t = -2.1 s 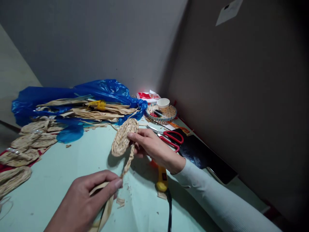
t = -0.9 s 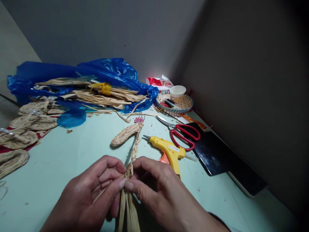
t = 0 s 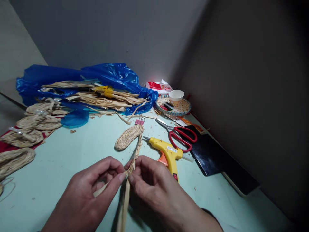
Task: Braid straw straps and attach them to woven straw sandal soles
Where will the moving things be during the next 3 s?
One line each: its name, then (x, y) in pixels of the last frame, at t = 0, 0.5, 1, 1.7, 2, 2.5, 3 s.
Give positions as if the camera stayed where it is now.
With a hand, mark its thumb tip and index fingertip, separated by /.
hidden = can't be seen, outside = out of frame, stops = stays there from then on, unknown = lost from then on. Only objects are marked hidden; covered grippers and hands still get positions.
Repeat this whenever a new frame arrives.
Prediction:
woven straw sole with braided strap: (129, 137) (129, 137) (129, 138) (125, 147) (114, 150) (114, 150) (112, 151)
right hand: (124, 180)/(135, 182) (127, 174)/(132, 179) (129, 173)/(135, 181) (134, 178)/(136, 185) (133, 173)/(137, 184) (134, 179)/(132, 193) (129, 199)/(130, 208)

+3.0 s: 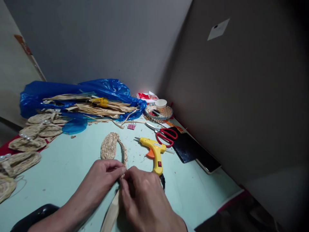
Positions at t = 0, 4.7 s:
woven straw sole with braided strap: (110, 147) (105, 141)
pink binder clip: (131, 126) (109, 135)
left hand: (129, 168)/(126, 176) (95, 163)/(98, 159)
right hand: (125, 180)/(125, 188) (114, 135)/(117, 142)

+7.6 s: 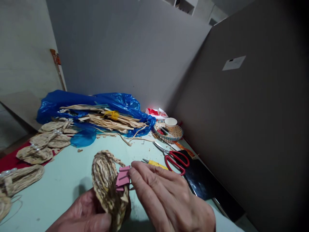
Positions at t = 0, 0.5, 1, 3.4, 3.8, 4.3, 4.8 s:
woven straw sole with braided strap: (109, 187) (106, 193) (115, 155) (133, 148) (137, 146) (141, 145) (139, 148)
pink binder clip: (123, 177) (118, 169) (124, 146) (136, 140) (139, 141) (143, 141) (140, 143)
right hand: (143, 193)/(129, 177) (138, 192)/(125, 167) (130, 151)/(130, 155) (136, 135)/(136, 135) (140, 136)/(140, 135) (143, 136)/(143, 135) (141, 139)/(141, 137)

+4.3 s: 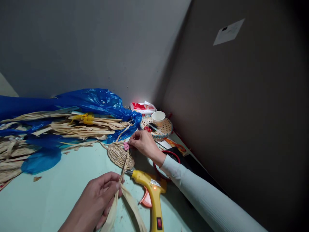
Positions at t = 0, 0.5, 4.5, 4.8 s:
right hand: (126, 140)/(127, 138) (123, 144)/(124, 141) (137, 166)/(133, 165) (138, 163)/(132, 162)

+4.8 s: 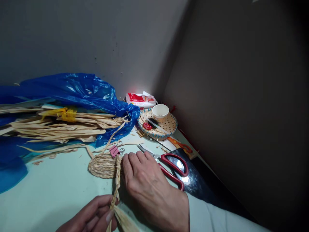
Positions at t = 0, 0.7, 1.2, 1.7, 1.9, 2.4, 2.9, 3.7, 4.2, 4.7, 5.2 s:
woven straw sole with braided strap: hidden (108, 175) (106, 183) (108, 183) (109, 183) (109, 184) (108, 183) (109, 178) (109, 178) (109, 179) (108, 184)
right hand: (135, 174)/(128, 172) (137, 197)/(131, 193) (111, 231)/outside (117, 222)/outside (118, 226)/outside (119, 226)/outside (117, 230)/outside outside unknown

